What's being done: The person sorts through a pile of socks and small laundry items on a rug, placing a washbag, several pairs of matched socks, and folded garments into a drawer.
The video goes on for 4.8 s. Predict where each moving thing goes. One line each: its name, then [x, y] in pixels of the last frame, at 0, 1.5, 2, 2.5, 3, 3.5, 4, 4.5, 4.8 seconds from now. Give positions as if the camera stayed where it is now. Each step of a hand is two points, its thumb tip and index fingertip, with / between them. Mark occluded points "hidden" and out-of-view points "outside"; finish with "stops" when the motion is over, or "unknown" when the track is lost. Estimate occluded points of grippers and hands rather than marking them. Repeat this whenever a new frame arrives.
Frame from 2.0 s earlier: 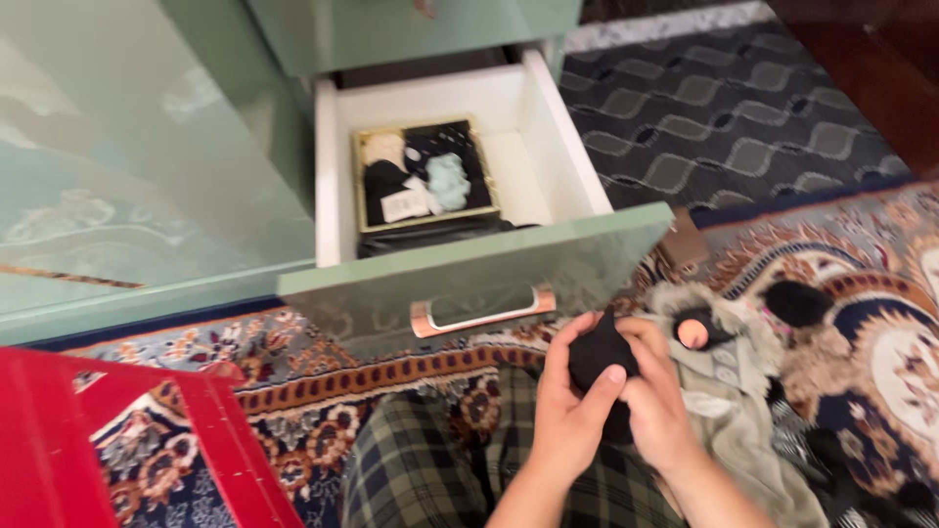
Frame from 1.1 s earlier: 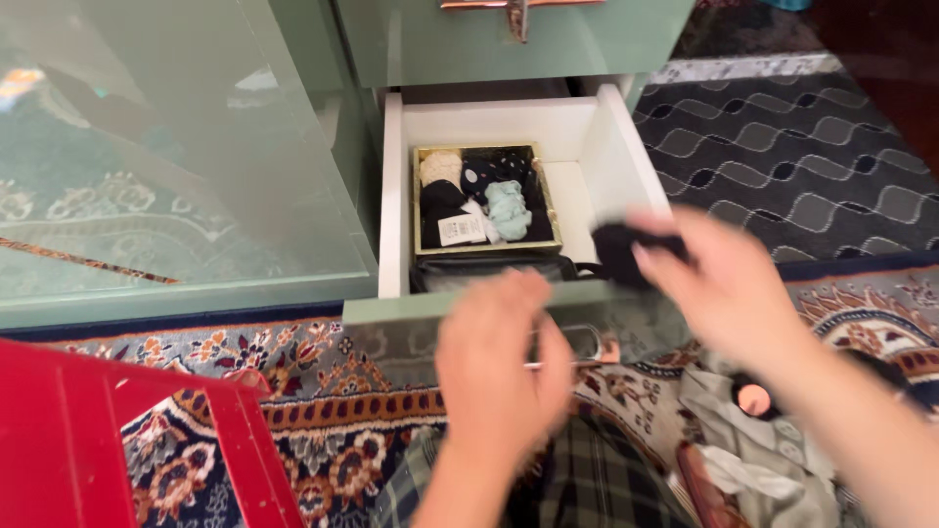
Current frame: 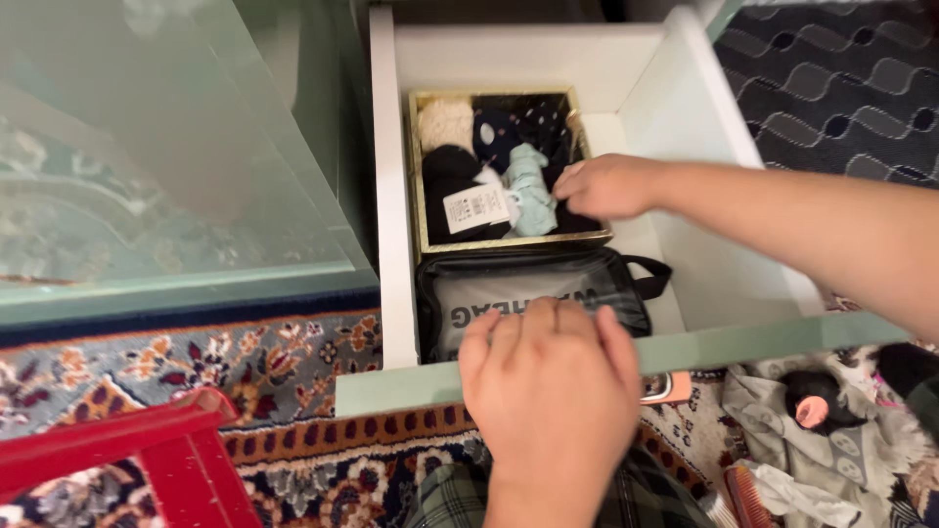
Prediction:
white socks: [801, 494] outside outside stops
reddish-brown comb: [747, 500] [747, 500] [747, 500] outside outside outside stops
pack of cotton swabs: hidden outside outside outside [764, 447] [727, 458] stops
left hand: [605, 312]/[575, 328] [756, 465]/[764, 461] [785, 484]/[785, 479] outside [773, 468]/[729, 436] outside/[741, 522] outside outside outside
right hand: [577, 197]/[563, 193] outside outside/[928, 505] outside outside outside outside outside outside

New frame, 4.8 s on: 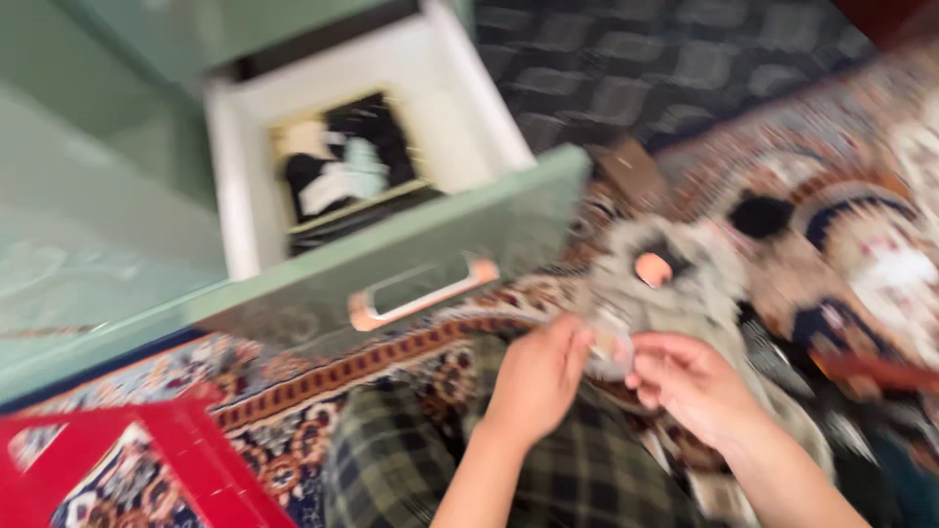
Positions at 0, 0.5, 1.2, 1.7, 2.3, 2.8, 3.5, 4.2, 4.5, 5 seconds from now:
clear tape roll: [609, 349] [322, 206] [320, 176] hidden hidden hidden hidden hidden hidden hidden
beige fringed towel: [697, 308] [697, 308] [697, 308] [697, 308] [796, 341] [742, 208] [701, 367] [749, 412] [832, 346] [792, 452]
left hand: [588, 332]/[583, 332] [201, 276]/[197, 273] [214, 280]/[210, 291] [474, 274]/[474, 256] [876, 261]/[902, 223] [923, 121]/outside [555, 366]/[553, 352] [546, 289]/[546, 280] [571, 175]/[571, 192] outside
right hand: [642, 359]/[626, 347] [343, 227]/[340, 220] [328, 175]/[313, 181] [689, 361]/[710, 337] [921, 260]/outside outside outside outside outside outside

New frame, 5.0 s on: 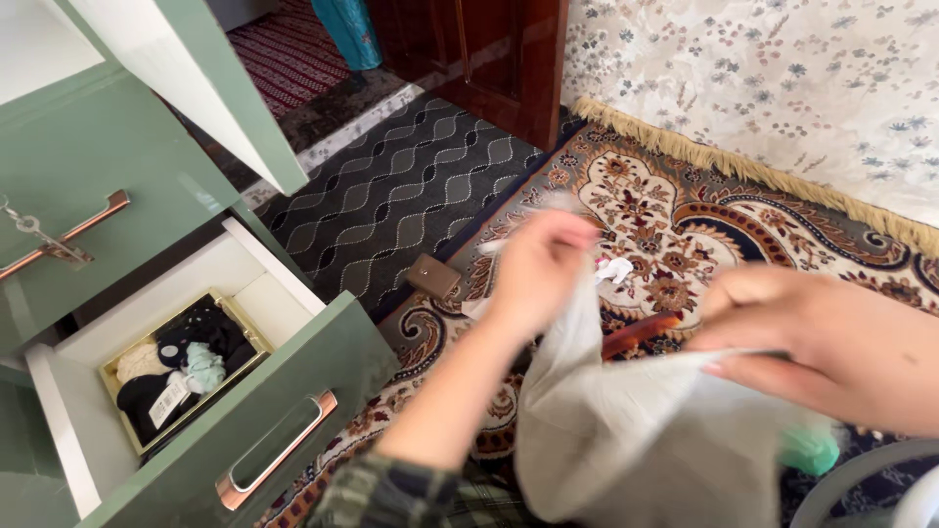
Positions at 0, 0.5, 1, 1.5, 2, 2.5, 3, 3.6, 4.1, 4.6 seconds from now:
beige fringed towel: [631, 425] [603, 386] [535, 399] [497, 399] [511, 370] [495, 349] [542, 331] [460, 271] outside [447, 503]
left hand: [570, 250]/[584, 229] [554, 281]/[561, 260] [500, 274]/[500, 267] [436, 302]/[447, 279] [460, 299]/[476, 274] [475, 282]/[479, 268] [426, 285]/[441, 266] [294, 331]/[271, 275] outside outside
right hand: [731, 379]/[707, 368] [602, 315]/[597, 302] [599, 289]/[588, 281] [528, 422]/[530, 412] [526, 327]/[538, 313] [585, 372]/[573, 350] [622, 234]/[613, 226] [658, 232]/[646, 216] [705, 514]/[701, 518] [473, 401]/[474, 397]

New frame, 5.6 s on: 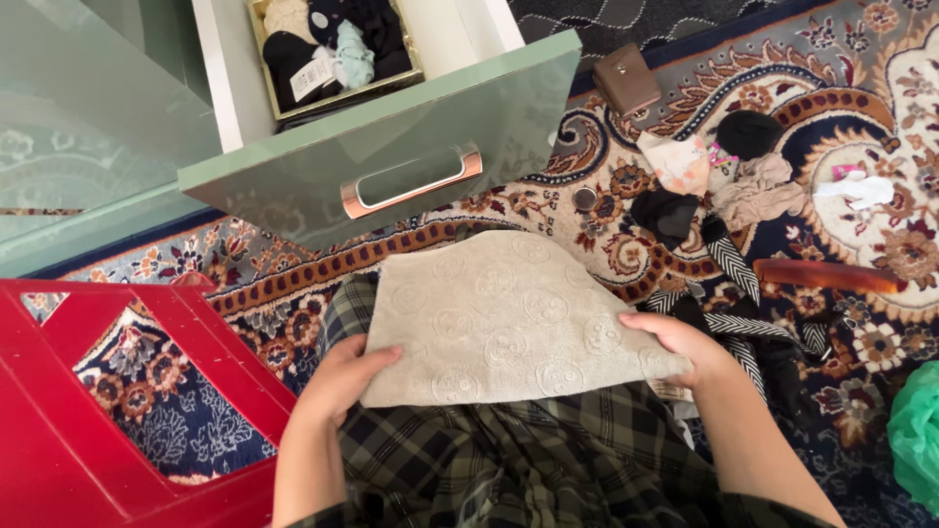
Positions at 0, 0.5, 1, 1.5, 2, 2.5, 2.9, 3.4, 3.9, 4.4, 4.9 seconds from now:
beige fringed towel: [506, 323] [572, 288] [613, 307] [600, 319] [599, 312] [612, 295] [603, 320] [658, 164] [560, 316] [561, 304] [554, 328]
left hand: [397, 347]/[395, 342] [652, 313]/[605, 248] [620, 332]/[600, 277] [616, 347]/[559, 285] [609, 342]/[555, 283] [608, 341]/[547, 283] [594, 339]/[542, 287] [597, 338]/[557, 280] [497, 377]/[512, 348] [495, 281]/[469, 284] [522, 276]/[491, 270]
right hand: [627, 318]/[611, 325] [627, 329]/[610, 302] [664, 305]/[641, 306] [636, 305]/[647, 317] [653, 290]/[643, 294] [671, 285]/[664, 285] [645, 311]/[614, 329] [663, 290]/[659, 240] [639, 381]/[616, 354] [620, 270]/[646, 259] [571, 307]/[567, 274]

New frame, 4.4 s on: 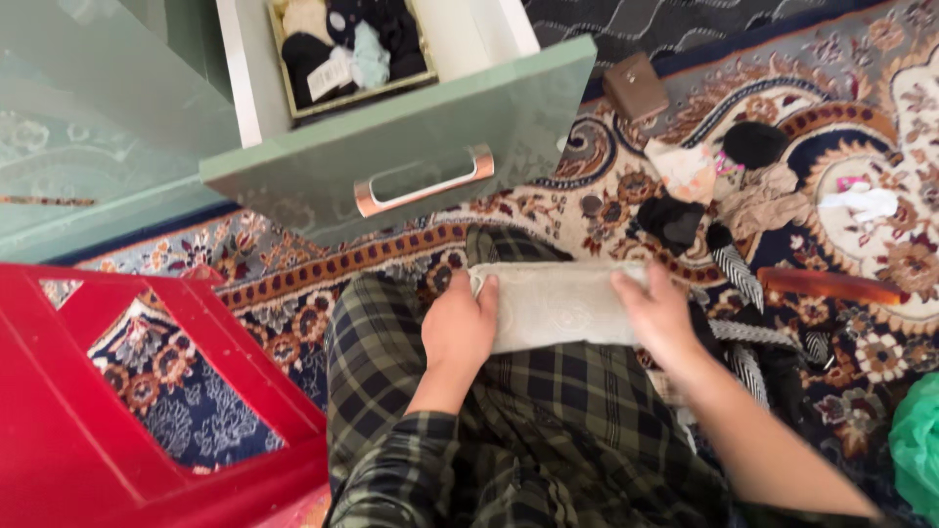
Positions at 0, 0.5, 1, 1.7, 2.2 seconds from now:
beige fringed towel: [558, 305] [550, 328] [544, 253] [450, 19] [456, 27]
left hand: [494, 281]/[470, 285] [520, 276]/[491, 271] [446, 148]/[426, 157] [399, 123]/[375, 145] [424, 131]/[392, 149]
right hand: [614, 274]/[639, 264] [566, 308]/[563, 277] [534, 243]/[557, 208] [438, 52]/[422, 16] [449, 47]/[435, 11]

